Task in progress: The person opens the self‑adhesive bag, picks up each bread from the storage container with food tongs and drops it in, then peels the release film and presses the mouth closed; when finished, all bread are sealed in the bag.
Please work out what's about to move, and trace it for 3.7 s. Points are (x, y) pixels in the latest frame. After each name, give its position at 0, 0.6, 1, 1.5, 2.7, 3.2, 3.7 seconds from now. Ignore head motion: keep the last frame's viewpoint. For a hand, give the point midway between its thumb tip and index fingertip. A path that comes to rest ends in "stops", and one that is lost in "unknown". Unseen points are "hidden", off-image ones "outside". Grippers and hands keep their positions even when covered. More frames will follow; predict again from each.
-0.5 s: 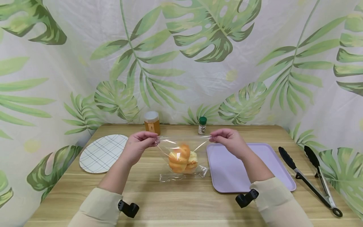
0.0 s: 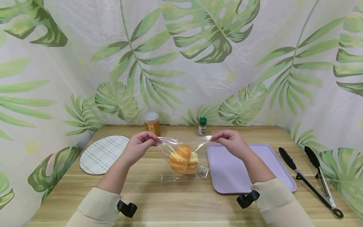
left hand: (151, 140) (154, 140) stops
right hand: (207, 139) (207, 139) (205, 139) (205, 135) (188, 143) (201, 141) unknown

